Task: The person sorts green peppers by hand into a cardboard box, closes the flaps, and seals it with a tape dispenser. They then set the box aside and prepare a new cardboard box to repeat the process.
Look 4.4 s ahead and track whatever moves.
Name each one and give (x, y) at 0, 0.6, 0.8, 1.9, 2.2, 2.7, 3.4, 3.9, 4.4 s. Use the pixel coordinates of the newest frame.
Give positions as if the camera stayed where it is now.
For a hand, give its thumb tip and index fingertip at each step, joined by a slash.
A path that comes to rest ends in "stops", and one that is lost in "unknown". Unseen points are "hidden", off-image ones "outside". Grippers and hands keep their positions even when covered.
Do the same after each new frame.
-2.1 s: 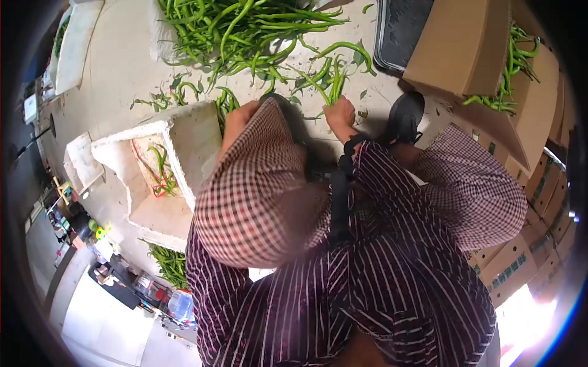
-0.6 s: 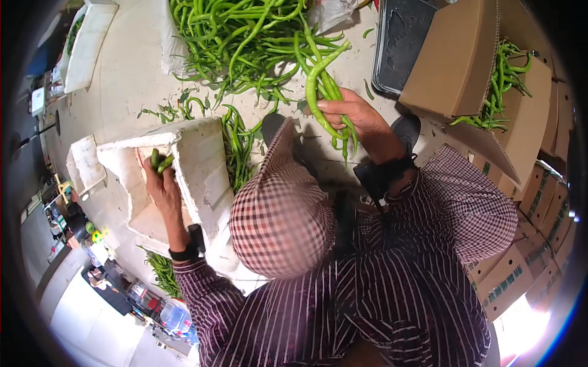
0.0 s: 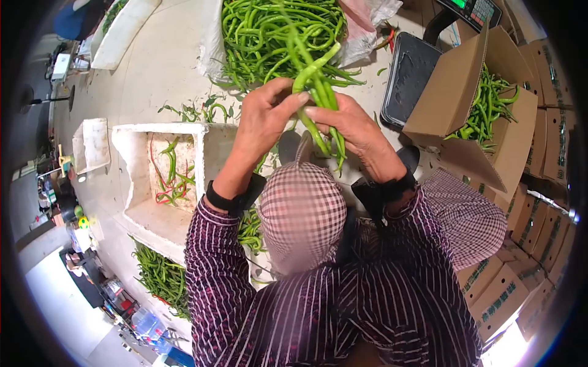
bunch of green peppers: (318, 92) (537, 101) (510, 115) hidden hidden hidden hidden hidden hidden
small green pepper: (312, 70) (155, 147) (172, 155) hidden hidden hidden hidden hidden hidden
bunch of long green peppers: hidden hidden hidden (314, 69) (327, 71) (333, 76) (291, 23) (327, 29) (347, 58)
left hand: (304, 101)/(298, 91) (158, 156)/(158, 155) (170, 172)/(169, 172) (278, 102)/(286, 88) (324, 74)/(329, 59) (324, 76)/(323, 74) (317, 36)/(312, 26) (405, 28)/(391, 26) (398, 70)/(395, 67)
right hand: (309, 110)/(301, 103) (551, 75)/(542, 64) (515, 102)/(507, 97) (369, 167)/(360, 164) (338, 138)/(332, 138) (345, 141)/(341, 141) (350, 130)/(344, 127) (412, 143)/(400, 132) (550, 101)/(544, 97)

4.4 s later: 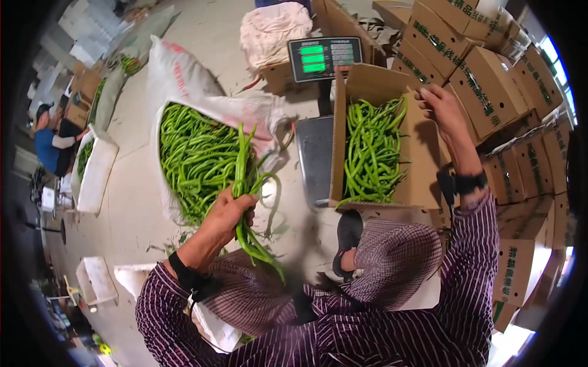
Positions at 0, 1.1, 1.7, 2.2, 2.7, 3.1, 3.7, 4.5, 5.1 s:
bunch of long green peppers: (244, 188) (284, 195) (284, 195) (284, 195) (284, 195) (285, 192) (286, 194) (216, 209) (237, 248)
flat cardboard sheet: (358, 28) (363, 18) (280, 14) (160, 115) (164, 208) stops
left hand: (256, 197)/(255, 195) (335, 37)/(336, 48) (248, 52)/(252, 46) (147, 161)/(145, 155) (192, 196)/(190, 189) (276, 202)/(272, 186) (285, 203)/(275, 192) (221, 218)/(221, 205) (246, 274)/(247, 248)
right hand: (422, 90)/(417, 91) (394, 35)/(393, 30) (375, 110)/(370, 100) (307, 267)/(300, 258) (288, 240)/(290, 242) (290, 213)/(292, 213) (287, 197)/(284, 198) (257, 209)/(251, 198) (253, 234)/(238, 215)

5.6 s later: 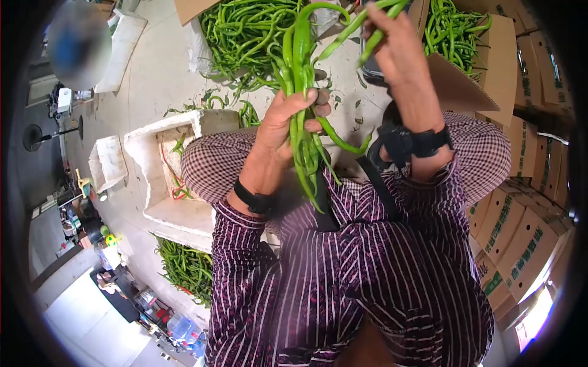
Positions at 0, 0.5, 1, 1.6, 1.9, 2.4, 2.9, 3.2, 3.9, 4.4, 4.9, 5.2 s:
bunch of long green peppers: (301, 96) (274, 97) (247, 90) (321, 93) (282, 83) (264, 92) (273, 96) (280, 86) (229, 69) (277, 83) (297, 78) (332, 90)
left hand: (312, 91)/(318, 77) (271, 67)/(284, 57) (242, 63)/(247, 57) (349, 95)/(343, 79) (289, 72)/(289, 72) (260, 77)/(262, 72) (268, 73)/(275, 70) (285, 75)/(288, 67) (270, 104)/(273, 97) (282, 77)/(286, 64) (291, 78)/(301, 64) (293, 76)/(302, 64)
right hand: (371, 4)/(370, 1) (336, 144)/(320, 100) (369, 102)/(347, 92) (359, 72)/(347, 64) (397, 37)/(381, 32) (316, 57)/(323, 43) (376, 80)/(359, 80) (383, 74)/(361, 71) (190, 84)/(189, 83) (328, 13)/(318, 18) (305, 113)/(312, 90) (323, 88)/(316, 85)

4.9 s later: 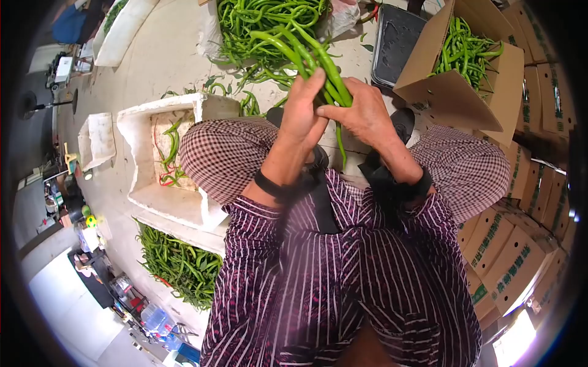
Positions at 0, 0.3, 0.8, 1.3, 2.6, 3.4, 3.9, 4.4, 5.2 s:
bunch of long green peppers: (317, 73) (352, 90) (370, 100) (373, 94) (390, 102) (528, 89) (463, 60) stops
left hand: (316, 70)/(326, 59) (321, 68)/(329, 59) (324, 67)/(324, 72) (363, 100)/(358, 101) (158, 88)/(160, 68) (218, 105)/(217, 93) unknown
right hand: (324, 109)/(334, 87) (347, 86)/(339, 82) (358, 96)/(350, 93) (369, 77)/(358, 78) (400, 97)/(376, 74) (543, 60)/(528, 40) (483, 57)/(480, 56) (495, 38)/(493, 42) (480, 67)/(480, 59)

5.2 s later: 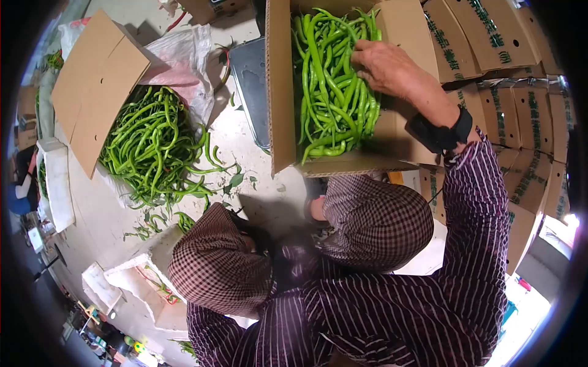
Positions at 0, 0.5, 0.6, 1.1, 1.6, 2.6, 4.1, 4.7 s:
bunch of curly green peppers: hidden hidden hidden hidden hidden hidden (127, 161) (91, 271)
orange-tipped green pepper: hidden hidden hidden hidden hidden hidden (152, 199) (92, 294)
right hand: (357, 74)/(352, 62) (365, 77)/(345, 66) (354, 82)/(337, 70) (330, 155)/(316, 146) (344, 51)/(338, 55) (376, 155)/(357, 150) (251, 251)/(245, 240) (207, 262)/(201, 246)

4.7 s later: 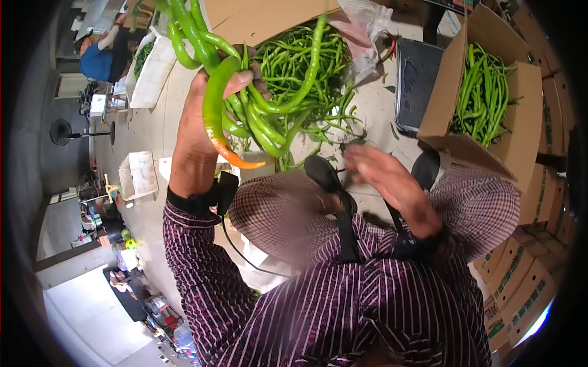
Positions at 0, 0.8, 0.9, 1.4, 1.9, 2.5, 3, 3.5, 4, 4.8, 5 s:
bunch of curly green peppers: (243, 92) (293, 139) (278, 137) (297, 129) (335, 129) (333, 142) (332, 134) (408, 138) (268, 133) (361, 151) (379, 153)
orange-tipped green pepper: (213, 115) (243, 135) (240, 130) (292, 145) (362, 156) (307, 161) (365, 168) (424, 94) (212, 195) stops
left hand: (249, 74)/(252, 59) (297, 130)/(297, 111) (292, 126)/(294, 112) (325, 138)/(325, 126) (345, 147)/(346, 137) (343, 150)/(350, 137) (345, 158)/(353, 131) (315, 134)/(320, 136) (320, 146)/(322, 145) (314, 130)/(312, 120) (306, 124)/(307, 119)
right hand: (361, 165)/(350, 156) (381, 131)/(367, 123) (393, 130)/(382, 124) (388, 128)/(382, 123) (355, 156)/(352, 135) (335, 163)/(331, 142) (350, 164)/(341, 145) (394, 151)/(403, 136) (230, 113)/(248, 104) (353, 152)/(346, 138) (370, 147)/(362, 136)

